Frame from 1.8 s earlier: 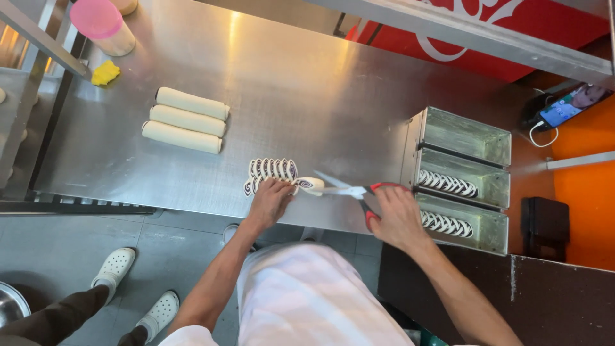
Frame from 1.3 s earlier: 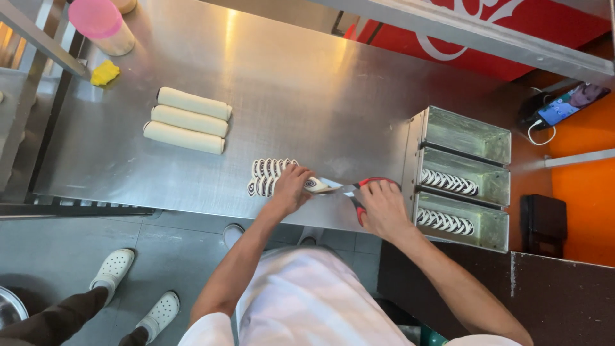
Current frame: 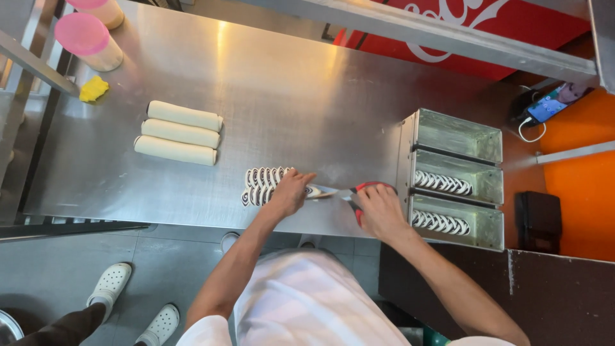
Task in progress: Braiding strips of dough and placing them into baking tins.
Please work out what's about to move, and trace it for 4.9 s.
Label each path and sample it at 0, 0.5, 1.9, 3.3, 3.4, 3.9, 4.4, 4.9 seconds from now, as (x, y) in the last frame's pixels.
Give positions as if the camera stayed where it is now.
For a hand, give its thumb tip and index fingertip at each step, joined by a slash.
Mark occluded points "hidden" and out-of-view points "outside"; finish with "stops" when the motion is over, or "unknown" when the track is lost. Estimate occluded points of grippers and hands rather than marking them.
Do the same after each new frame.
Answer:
red-handled scissors: (346, 194) (370, 184) (375, 191) (357, 181) stops
left hand: (302, 194)/(312, 177) (294, 209)/(299, 197) (301, 181)/(306, 170) (301, 206)/(305, 204) (300, 208)/(303, 206) (304, 206)/(303, 204) (295, 235)/(294, 224) (238, 249)/(239, 240)
right hand: (364, 214)/(360, 194) (383, 210)/(388, 187) (390, 216)/(394, 194) (366, 198)/(368, 188) (351, 196)/(354, 186) (310, 178)/(307, 172) (291, 181)/(280, 170) (244, 200)/(234, 180)

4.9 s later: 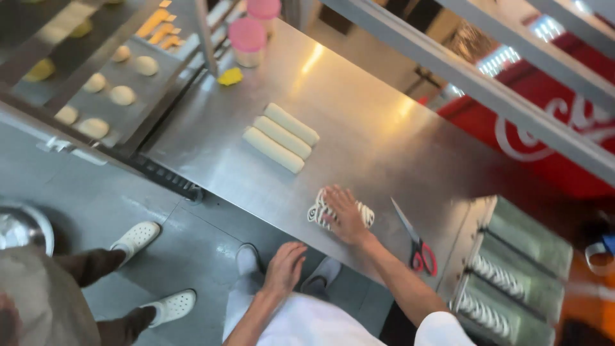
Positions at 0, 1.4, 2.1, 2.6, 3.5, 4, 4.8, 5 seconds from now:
left hand: (302, 257)/(306, 249) (340, 267)/(351, 249) (307, 232)/(314, 224) (308, 246)/(316, 230) (326, 252)/(339, 241) (334, 255)/(346, 244) (317, 241)/(319, 231) (285, 253)/(283, 245)
right hand: (323, 215)/(323, 194) (349, 260)/(350, 249) (314, 236)/(312, 224) (320, 248)/(324, 236) (341, 259)/(341, 242) (345, 258)/(348, 244) (355, 176)/(367, 161) (352, 170)/(359, 155)

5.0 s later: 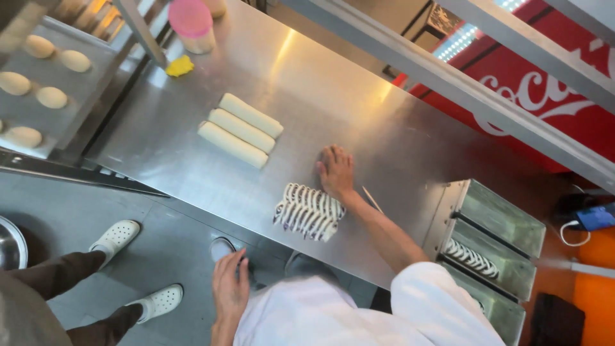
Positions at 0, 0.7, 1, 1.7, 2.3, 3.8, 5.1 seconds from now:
left hand: (245, 259)/(245, 249) (182, 268)/(184, 259) (194, 270)/(195, 263) (217, 271)/(213, 259) (215, 253)/(215, 244) (323, 212)/(330, 189) (298, 200)/(301, 187)
right hand: (318, 162)/(325, 146) (273, 152)/(284, 131) (270, 150)/(279, 131) (290, 158)/(296, 139) (328, 161)/(338, 145) (329, 204)/(344, 187) (295, 196)/(298, 186)

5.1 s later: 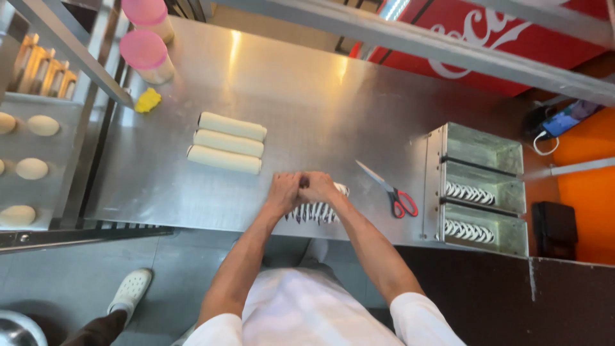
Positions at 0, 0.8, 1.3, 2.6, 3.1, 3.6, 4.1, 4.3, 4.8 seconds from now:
cut dough braid with dark filling: (311, 201) (325, 207) (319, 209) (321, 215) (322, 216) (320, 216) (322, 208) (322, 202) (325, 175)
left hand: (302, 194)/(300, 181) (323, 203)/(318, 182) (324, 200)/(316, 188) (323, 201)/(316, 196) (325, 207)/(313, 202) (328, 217)/(324, 185) (322, 229)/(319, 191) (323, 221)/(320, 180) (324, 187)/(320, 153)
right hand: (297, 191)/(297, 181) (323, 195)/(328, 179) (323, 188)/(326, 188) (324, 191)/(326, 196) (324, 195)/(331, 204) (326, 194)/(329, 197) (325, 227)/(330, 191) (322, 221)/(325, 182) (326, 188)/(331, 152)

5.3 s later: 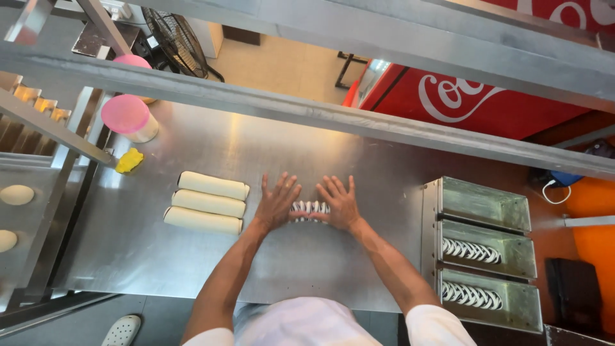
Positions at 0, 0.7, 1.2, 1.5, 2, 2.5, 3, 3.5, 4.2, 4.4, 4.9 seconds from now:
cut dough braid with dark filling: (309, 210) (310, 213) (301, 215) (305, 218) (307, 218) (307, 218) (302, 241) (309, 243) (301, 284) stops
left hand: (307, 215)/(300, 187) (308, 222)/(304, 198) (273, 309)/(282, 283) (291, 239)/(291, 212) (304, 256)/(299, 236) (296, 260)/(291, 254) (297, 276)/(299, 243) (292, 251)/(296, 234) (268, 296)/(257, 273) (272, 298)/(262, 272) (283, 302)/(284, 275)
right hand: (311, 217)/(317, 186) (312, 224)/(316, 200) (292, 302)/(298, 281) (302, 247)/(307, 226) (324, 271)/(318, 263) (330, 269)/(328, 263) (319, 266)/(317, 243) (316, 257)/(313, 236) (326, 302)/(340, 279) (321, 303)/(340, 281) (318, 299)/(313, 274)

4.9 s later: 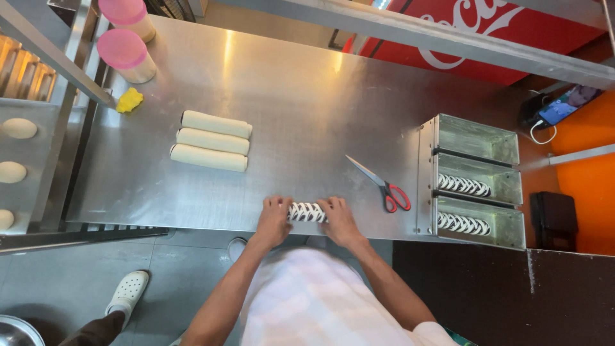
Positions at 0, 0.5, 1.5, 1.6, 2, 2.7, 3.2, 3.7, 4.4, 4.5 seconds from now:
cut dough braid with dark filling: (306, 211) (309, 190) (309, 218) (310, 218) (314, 203) (322, 199) (314, 200) (313, 200) (311, 201) (316, 200)
left hand: (290, 229)/(290, 204) (281, 204)/(275, 175) (287, 229)/(287, 209) (288, 237)/(287, 208) (292, 214)/(292, 194) (319, 225)/(309, 190) (286, 207)/(276, 191) (275, 208)/(283, 194) (295, 213)/(298, 194) (299, 208)/(301, 193)
right hand: (324, 226)/(317, 203) (335, 204)/(337, 174) (328, 229)/(323, 211) (331, 234)/(328, 205) (337, 212)/(330, 193) (345, 223)/(338, 199) (347, 214)/(349, 195) (348, 208)/(338, 193) (334, 203)/(328, 196) (337, 202)/(328, 194)

